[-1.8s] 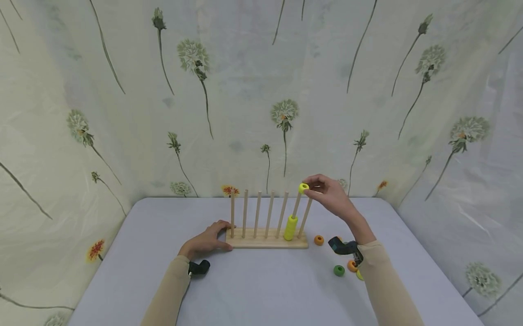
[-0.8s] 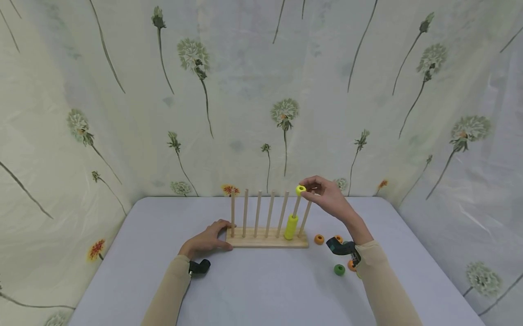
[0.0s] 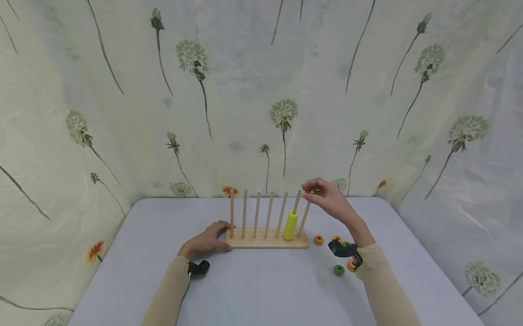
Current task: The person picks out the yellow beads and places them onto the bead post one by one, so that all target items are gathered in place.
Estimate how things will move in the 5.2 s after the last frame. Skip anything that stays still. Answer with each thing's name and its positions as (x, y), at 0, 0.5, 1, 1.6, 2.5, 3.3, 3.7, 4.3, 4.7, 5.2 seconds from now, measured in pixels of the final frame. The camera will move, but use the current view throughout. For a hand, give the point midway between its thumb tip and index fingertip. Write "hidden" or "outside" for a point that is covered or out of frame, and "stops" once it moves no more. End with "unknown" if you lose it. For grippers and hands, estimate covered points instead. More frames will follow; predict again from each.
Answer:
right hand: (312, 191) (318, 193) (329, 203) (343, 222) (351, 244) (347, 243) stops

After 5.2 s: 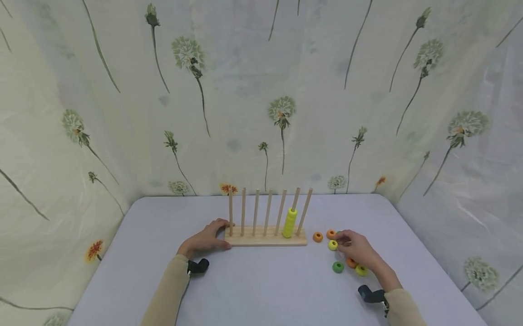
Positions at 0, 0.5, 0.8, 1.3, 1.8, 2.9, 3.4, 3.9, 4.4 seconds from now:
yellow bead: (333, 244) (331, 245) (332, 243) (336, 231) (334, 217) (321, 190) (312, 185) (305, 185) (301, 186)
right hand: (342, 239) (337, 241) (338, 240) (342, 228) (340, 215) (328, 189) (319, 184) (312, 184) (308, 186)

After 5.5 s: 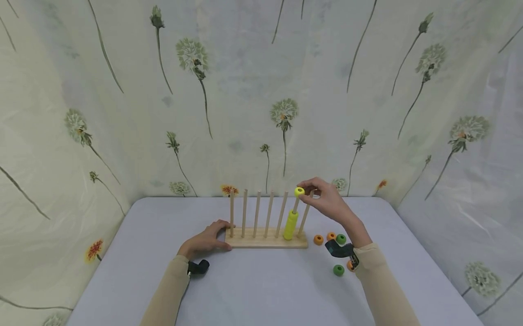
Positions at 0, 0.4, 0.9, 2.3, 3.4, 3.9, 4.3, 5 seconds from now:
yellow bead: (299, 192) (299, 192) (300, 192) (295, 209) stops
right hand: (307, 191) (307, 192) (307, 192) (312, 191) (339, 218) (352, 236) (362, 247) (371, 262)

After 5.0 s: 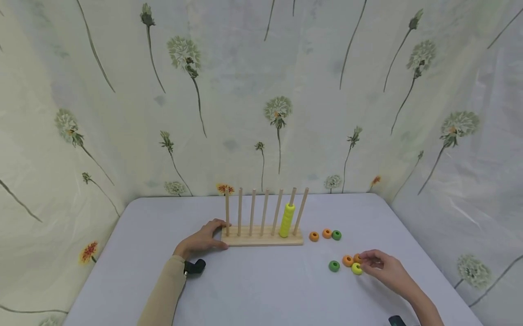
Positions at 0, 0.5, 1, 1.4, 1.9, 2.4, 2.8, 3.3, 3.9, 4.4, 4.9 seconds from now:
yellow bead: (357, 268) (356, 268) (355, 268) (355, 269) (356, 263) (351, 246) (336, 229) (322, 206) (311, 189) (303, 184) (297, 185)
right hand: (366, 258) (364, 263) (363, 264) (362, 265) (363, 260) (355, 243) (344, 227) (330, 205) (320, 188) (311, 183) (305, 184)

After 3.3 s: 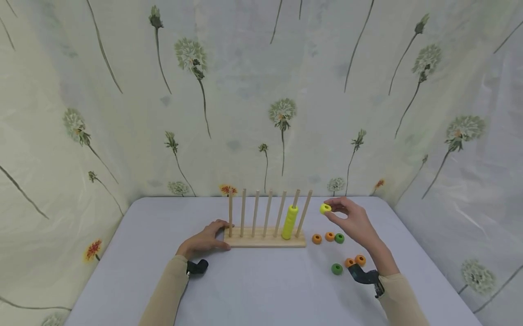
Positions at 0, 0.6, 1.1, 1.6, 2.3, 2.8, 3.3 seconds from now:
yellow bead: (325, 208) (315, 191) (307, 186) (300, 187) (298, 190) (297, 192) (295, 202)
right hand: (333, 207) (324, 190) (315, 185) (308, 186) (307, 189) stops

